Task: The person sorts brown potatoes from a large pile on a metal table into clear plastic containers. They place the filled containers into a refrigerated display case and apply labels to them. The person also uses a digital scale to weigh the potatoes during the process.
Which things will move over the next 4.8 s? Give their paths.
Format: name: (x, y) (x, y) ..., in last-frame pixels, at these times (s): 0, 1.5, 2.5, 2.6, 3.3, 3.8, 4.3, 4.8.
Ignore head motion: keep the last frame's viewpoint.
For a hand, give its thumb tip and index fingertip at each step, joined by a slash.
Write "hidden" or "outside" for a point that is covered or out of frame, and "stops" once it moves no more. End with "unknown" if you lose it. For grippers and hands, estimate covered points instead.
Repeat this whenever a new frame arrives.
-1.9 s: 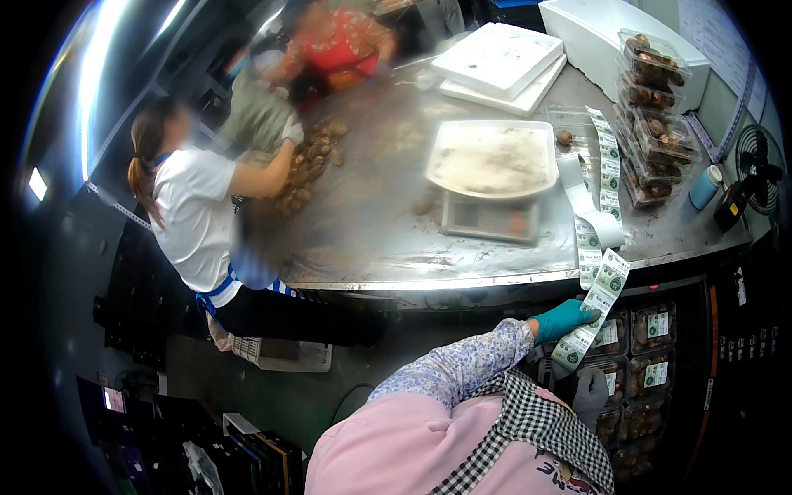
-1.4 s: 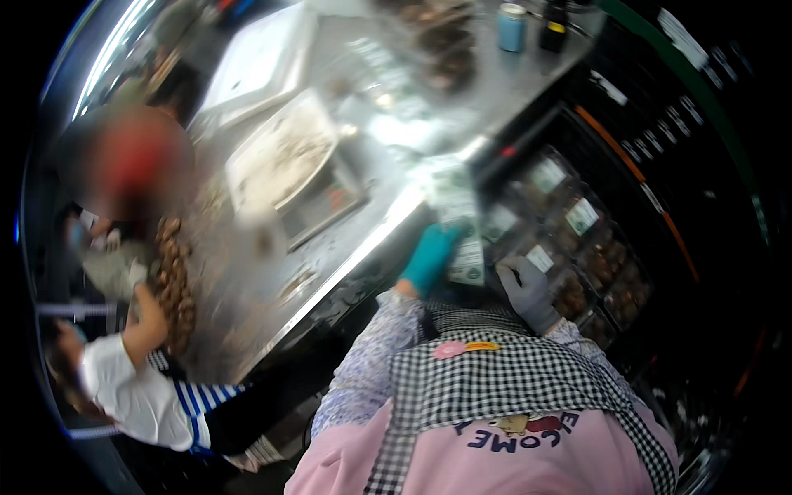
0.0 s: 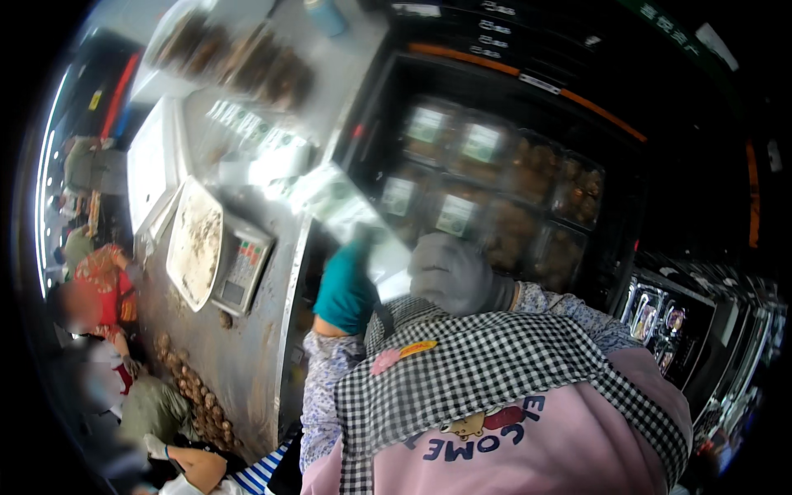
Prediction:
long strip of labels on white backing: (316, 188) (317, 204) (308, 197) (310, 194) (331, 183) (285, 190) (296, 186) (311, 184)
white and green sticker label: (402, 254) (508, 234) stops
white and green sticker label: hidden (394, 271) (524, 192) (531, 191) (537, 163) stops
white and green sticker label: hidden hidden hidden hidden hidden (362, 222) (380, 222) (577, 192)
left hand: (355, 231)/(377, 227) (365, 247)/(381, 234) (348, 220)/(369, 208) (353, 219)/(375, 208) (383, 226)/(396, 223) (355, 235)/(370, 227) (383, 240)/(394, 234) (341, 213)/(363, 204)
right hand: (419, 290)/(420, 281) (415, 288)/(421, 277) (539, 188)/(544, 183) (545, 184)/(551, 179) (483, 176)/(485, 156) (392, 248)/(387, 222) (406, 254)/(403, 243) (589, 185)/(595, 177)

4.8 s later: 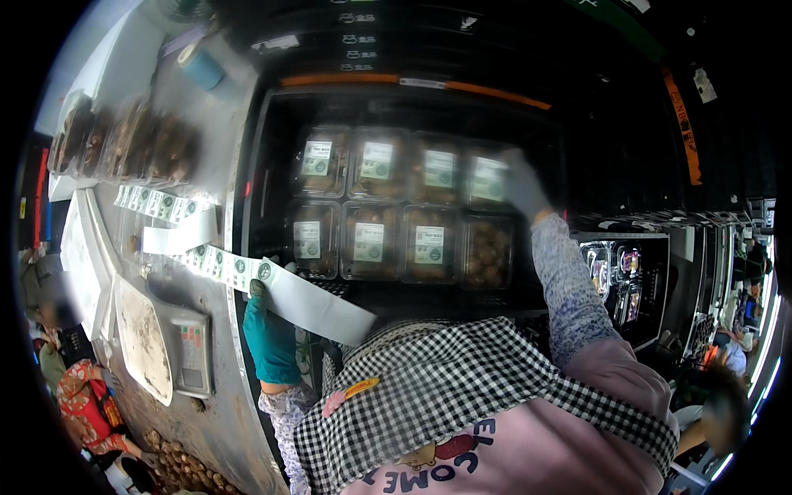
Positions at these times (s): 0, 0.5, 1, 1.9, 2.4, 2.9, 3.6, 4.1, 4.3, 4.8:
long strip of labels on white backing: (217, 262) (209, 257) (216, 248) (203, 264) (206, 266) (212, 253) (195, 259) (147, 282) (121, 281) (77, 228)
white and green sticker label: hidden hidden hidden (267, 294) (378, 281) (491, 254) (488, 250) hidden hidden hidden
left hand: (253, 284)/(273, 265) (258, 278)/(280, 264) (294, 290)/(297, 278) (272, 306)/(301, 294) (246, 300)/(267, 275) (253, 284)/(272, 262) (249, 299)/(265, 285) (109, 293)/(114, 275) unknown
right hand: (498, 169)/(503, 159) (496, 165)/(501, 154) (447, 171)/(457, 151) (307, 315)/(297, 304) (404, 272)/(407, 260) (498, 248)/(503, 234) (483, 259)/(490, 237) (416, 260)/(423, 253) (403, 266)/(407, 261) (244, 286)/(232, 262)

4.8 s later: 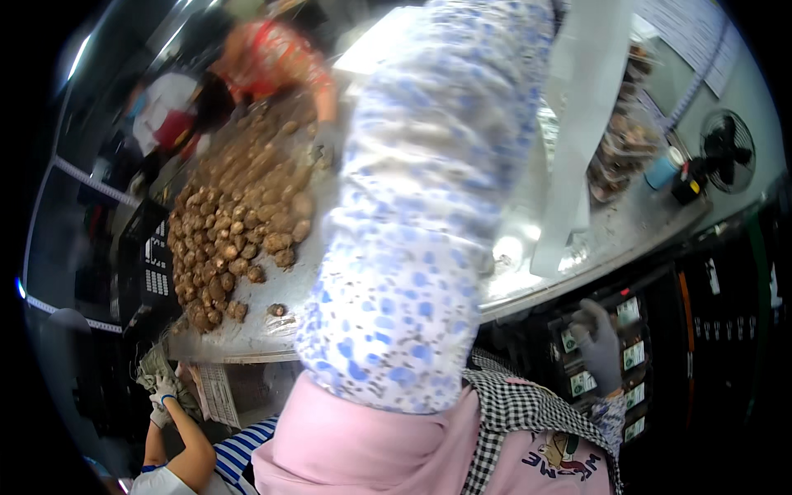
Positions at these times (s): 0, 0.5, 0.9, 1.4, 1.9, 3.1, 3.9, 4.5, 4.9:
long strip of labels on white backing: (579, 111) (552, 165) stops
large brown potato: hidden hidden hidden hidden hidden (243, 274) (255, 296) (265, 315) (268, 319)
left hand: outside (587, 118)/(582, 110) (453, 174)/(463, 177) (356, 322)/(361, 317) (254, 275)/(230, 263) (249, 277)/(236, 267) (264, 307)/(246, 293) (273, 323)/(261, 312) (274, 328)/(266, 315)
right hand: (577, 328)/(584, 306) (542, 229)/(544, 219) (500, 278)/(513, 283) (486, 301)/(495, 300) (412, 317)/(412, 313) (330, 323)/(329, 313) (262, 295)/(273, 296) (286, 309)/(294, 310) (277, 318)/(288, 320)

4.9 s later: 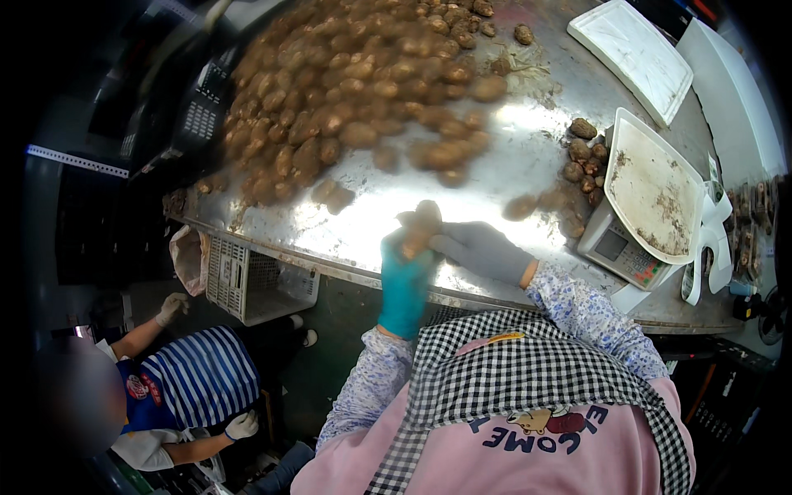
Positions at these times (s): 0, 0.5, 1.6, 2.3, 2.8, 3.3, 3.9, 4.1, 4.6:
long strip of labels on white backing: (709, 238) (709, 238) (709, 238) (709, 238) (709, 238) (709, 238) (709, 238) (709, 238) (689, 232)
large brown potato: (418, 235) (423, 241) (407, 231) (415, 234) (427, 230) (427, 216) (438, 250) (498, 243) (498, 243)
left hand: (428, 254)/(412, 227) (433, 259)/(418, 231) (394, 245)/(418, 228) (413, 236)/(448, 234) (437, 235)/(463, 252) (435, 224)/(472, 236) (502, 256)/(508, 245) (564, 238)/(564, 208) (584, 224)/(577, 206)
right hand: (440, 242)/(443, 246) (443, 239)/(443, 234) (461, 248)/(459, 243) (480, 238)/(479, 232) (495, 246)/(504, 242) (504, 263)/(505, 254) (594, 259)/(593, 254) (668, 275)/(665, 271) (741, 231)/(738, 226)

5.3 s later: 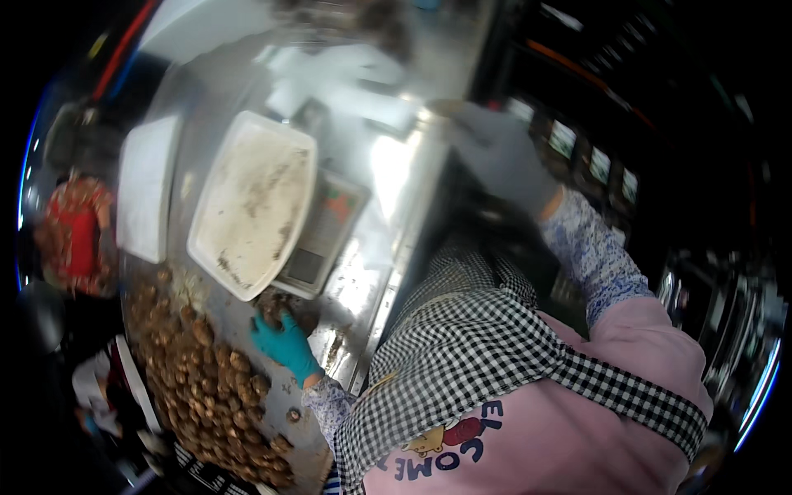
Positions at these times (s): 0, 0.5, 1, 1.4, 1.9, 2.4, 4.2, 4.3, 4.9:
scrap of white backing paper: (427, 114) (513, 296) (502, 284) (502, 284) hidden hidden hidden hidden hidden
stack of clear containers in a plastic bag: hidden hidden hidden hidden (505, 259) (506, 280) (509, 262) (509, 262) (496, 275)
left hand: (282, 311)/(259, 309) (392, 338)/(383, 321) (465, 341)/(464, 334) (469, 318)/(470, 312) (499, 292)/(499, 282) (499, 305)/(497, 298) (474, 240)/(477, 227) (474, 238)/(478, 227) (456, 245)/(452, 243)
right hand: (444, 142)/(440, 130) (517, 303)/(519, 290) (537, 233)/(546, 226) (543, 227)/(548, 224) (518, 293)/(523, 292) (526, 301)/(528, 297) (543, 279)/(550, 264) (543, 278)/(549, 263) (525, 265)/(523, 260)

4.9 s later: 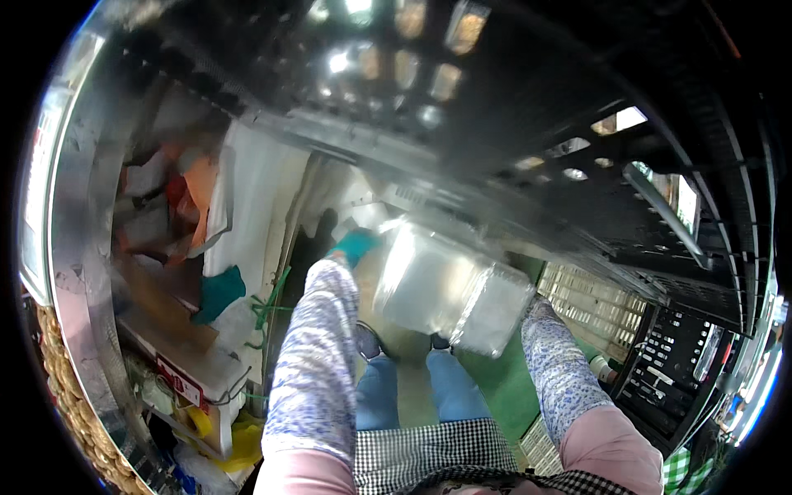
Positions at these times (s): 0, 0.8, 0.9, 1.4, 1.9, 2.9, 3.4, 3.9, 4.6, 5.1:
stack of clear containers in a plastic bag: (448, 285) (393, 327) (395, 325) (383, 336) (386, 431) hidden hidden hidden hidden hidden
left hand: (376, 238)/(374, 235) (319, 361)/(316, 357) (318, 360)/(320, 355) (309, 360)/(319, 356) (292, 419)/(303, 408) unknown
right hand: (498, 266)/(493, 259) (478, 259)/(475, 249) (481, 259)/(479, 248) (468, 293)/(465, 281) (523, 439)/(511, 386) unknown

